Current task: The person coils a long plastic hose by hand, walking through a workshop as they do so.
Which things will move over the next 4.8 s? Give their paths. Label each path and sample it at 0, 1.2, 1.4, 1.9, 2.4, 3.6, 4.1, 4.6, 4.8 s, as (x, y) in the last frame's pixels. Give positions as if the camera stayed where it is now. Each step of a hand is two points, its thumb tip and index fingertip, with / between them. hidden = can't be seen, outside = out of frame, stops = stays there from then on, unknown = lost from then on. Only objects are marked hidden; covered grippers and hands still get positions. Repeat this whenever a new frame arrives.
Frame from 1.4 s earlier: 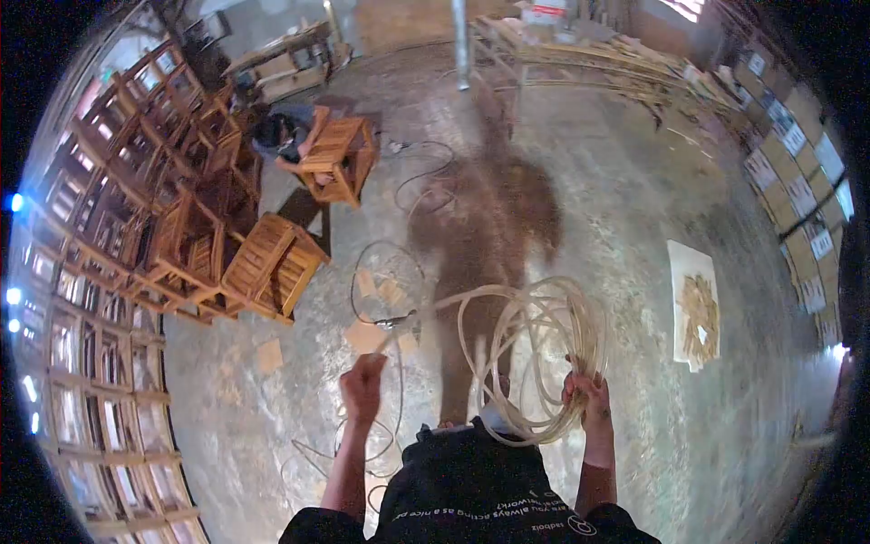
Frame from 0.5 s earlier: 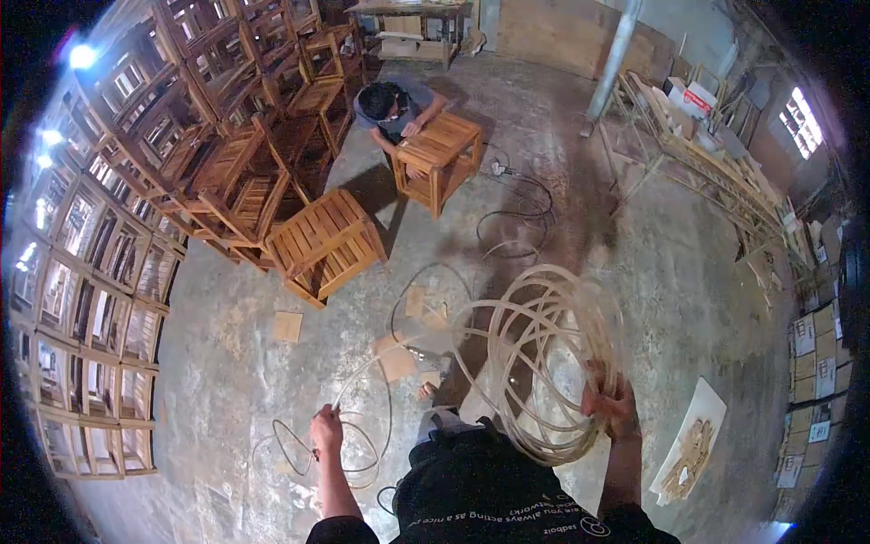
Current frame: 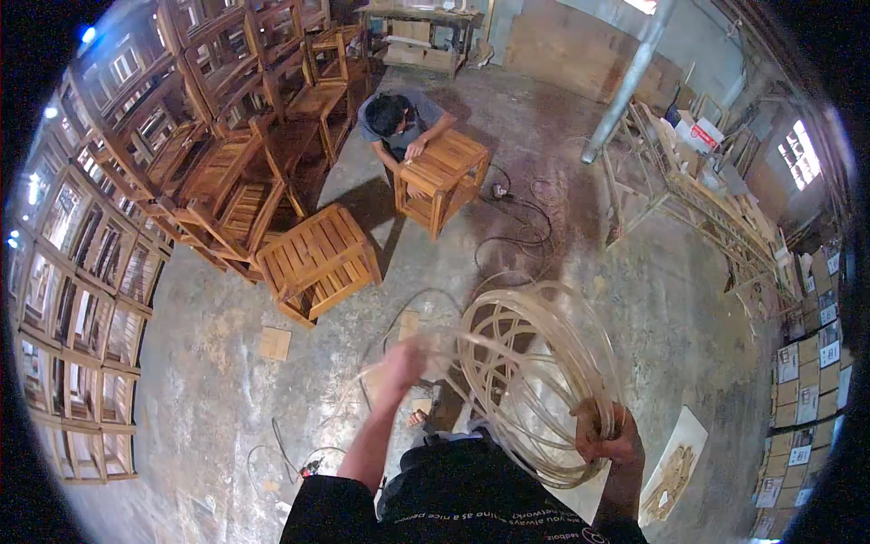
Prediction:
long clear plastic hose: (537, 381) (542, 388) (505, 351) (507, 379) (572, 390) (494, 307) (565, 468) outside outside
left hand: (423, 354)/(426, 346) (518, 376)/(518, 365) (508, 382)/(509, 365) (147, 367)/(143, 355) (364, 348)/(359, 339) (405, 328)/(405, 323) unknown
right hand: (587, 452)/(577, 409) (595, 352)/(607, 310) (513, 386)/(516, 364) (532, 406)/(532, 403) (561, 392)/(557, 391) (597, 342)/(602, 351) unknown

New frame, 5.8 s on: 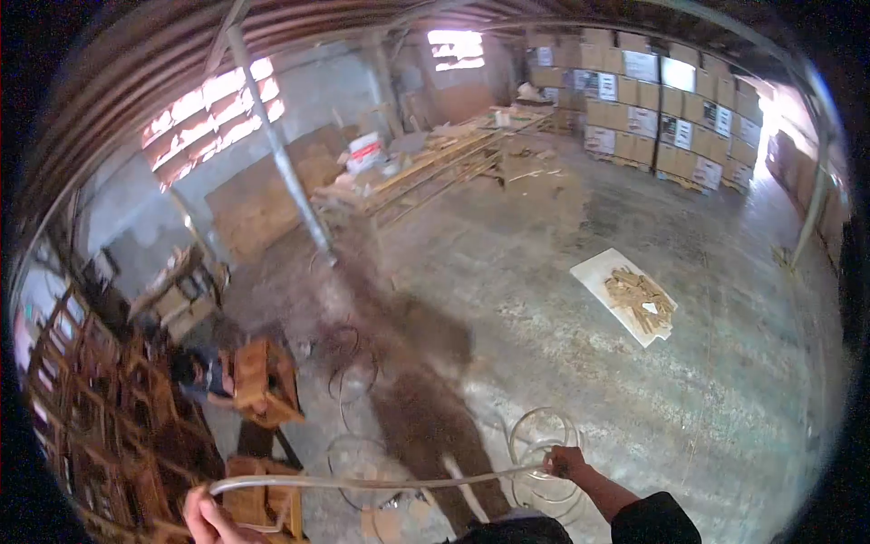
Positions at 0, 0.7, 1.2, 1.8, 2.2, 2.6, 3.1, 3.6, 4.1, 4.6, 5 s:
long clear plastic hose: (533, 465) (428, 476) (342, 491) (377, 461) (377, 470) (368, 473) (395, 482) (393, 452) (417, 439) (441, 422) (413, 432)
left hand: (203, 497)/(204, 485) (385, 524)/(380, 514) (305, 522)/(303, 519) (256, 529)/(256, 529) (325, 511)/(320, 509) (371, 499)/(367, 495) (383, 506)/(381, 504) (414, 489)/(413, 483) (473, 488)/(464, 481) (468, 487)/(468, 488) (412, 452)/(407, 442)
right hand: (544, 463)/(553, 464) (455, 485)/(460, 475) (447, 463)/(423, 444) (501, 410)/(515, 407) (444, 460)/(457, 455) (384, 465)/(400, 461) (348, 440)/(369, 442) (357, 367)/(375, 383) (376, 334)/(393, 362) (463, 265)/(463, 302) (478, 265)/(467, 308)

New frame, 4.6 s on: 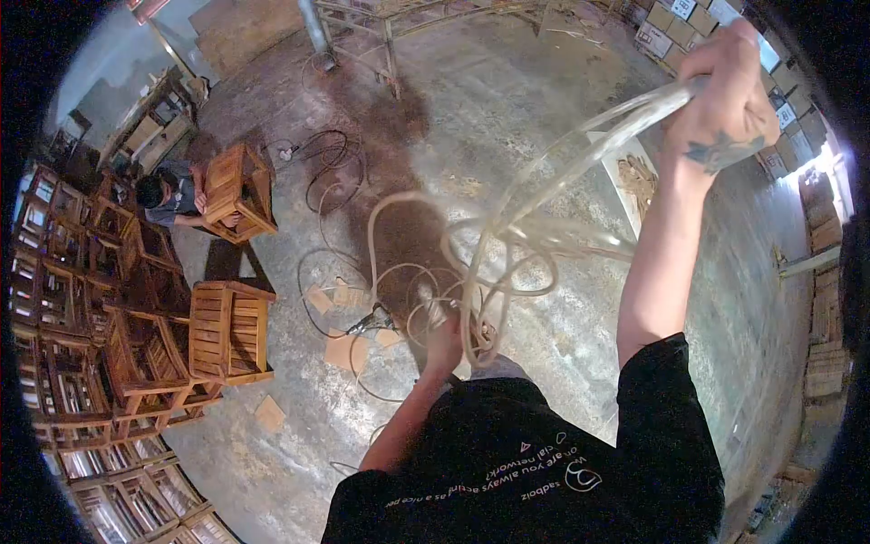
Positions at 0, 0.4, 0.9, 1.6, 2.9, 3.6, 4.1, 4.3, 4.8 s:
long clear plastic hose: (495, 238) (517, 242) (550, 283) (433, 274) (414, 280) (421, 265) (394, 271) (392, 272) (392, 290)
left hand: (472, 327)/(470, 328) (443, 274)/(438, 259) (465, 262)/(458, 258) (363, 235)/(361, 258) (298, 327)/(323, 342) (177, 306)/(186, 310) (278, 300)/(274, 298) (306, 312)/(297, 312) (291, 339)/(283, 338)
right hand: (739, 33)/(688, 70) (737, 46)/(680, 80) (777, 130)/(728, 162) (459, 254)/(474, 207) (437, 215)/(429, 220) (522, 259)/(528, 260) (459, 281)/(460, 265) (419, 275)/(423, 248) (402, 299)/(406, 308)

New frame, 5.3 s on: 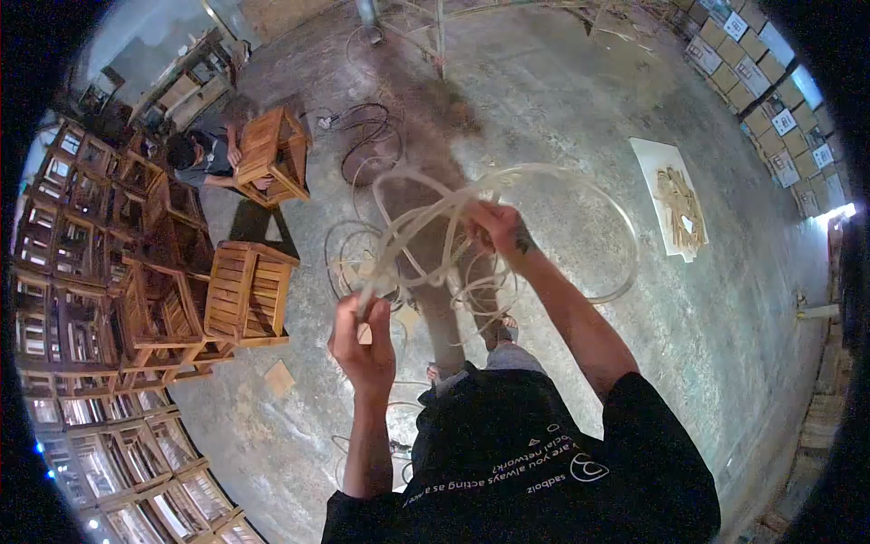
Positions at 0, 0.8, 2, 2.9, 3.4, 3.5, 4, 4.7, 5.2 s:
long clear plastic hose: (449, 224) (508, 230) (482, 306) (471, 309) (538, 283) (570, 280) (678, 241) (499, 199) (353, 339)
left hand: (383, 307)/(376, 302) (373, 228)/(423, 207) (422, 211)/(426, 180) (180, 322)/(179, 313) (313, 304)/(321, 293) (361, 320)/(363, 306) (582, 222)/(586, 192) (379, 215)/(371, 209) outside
right hand: (473, 207)/(467, 222) (577, 163)/(555, 149) (574, 195)/(529, 181) (607, 133)/(596, 132) (759, 70)/(742, 45) unknown

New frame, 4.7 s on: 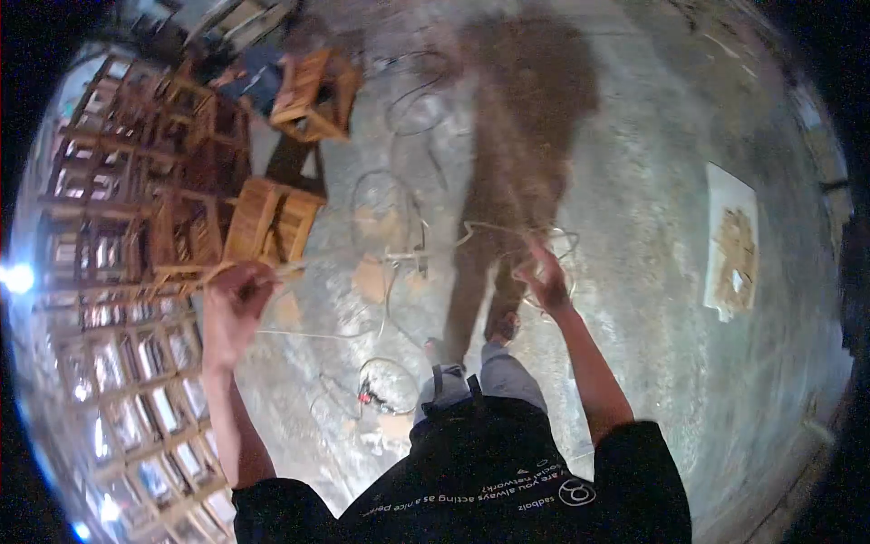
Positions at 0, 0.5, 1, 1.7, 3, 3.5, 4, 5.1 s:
long clear plastic hose: (455, 245) (202, 414) (280, 462) outside outside (456, 446) (493, 374) (430, 214)
left hand: (271, 279)/(263, 273) (187, 533)/(176, 529) outside outside outside (344, 536)/(343, 532) (342, 457)/(334, 448) (492, 190)/(493, 178)
right hand: (526, 283)/(539, 251) (269, 356)/(258, 305) (323, 371)/(335, 355) (291, 310)/(283, 262) (445, 484)/(464, 469) (452, 470)/(465, 465) (492, 394)/(503, 387) (472, 175)/(490, 172)

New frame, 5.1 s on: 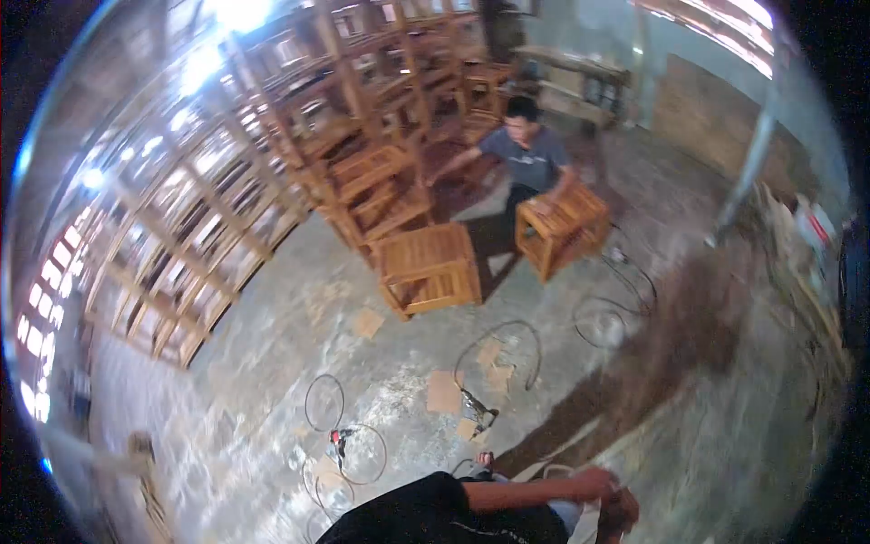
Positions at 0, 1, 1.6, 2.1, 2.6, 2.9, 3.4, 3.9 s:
long clear plastic hose: (557, 471) (654, 322) (723, 239) (728, 182) (692, 143) (694, 133) (670, 101) (642, 89)
left hand: (601, 496)/(609, 490) (612, 234)/(602, 231) (756, 246)/(753, 244) (729, 137)/(727, 138) (675, 192)/(675, 197) (692, 166)/(691, 172) (670, 109)/(673, 112) (647, 99)/(651, 102)
right hand: (606, 488)/(614, 494) (715, 410)/(713, 410) (755, 254)/(759, 255) (751, 243)/(748, 243) (728, 155)/(729, 159) (712, 123)/(713, 126) (698, 101)/(698, 101) (682, 79)/(682, 82)

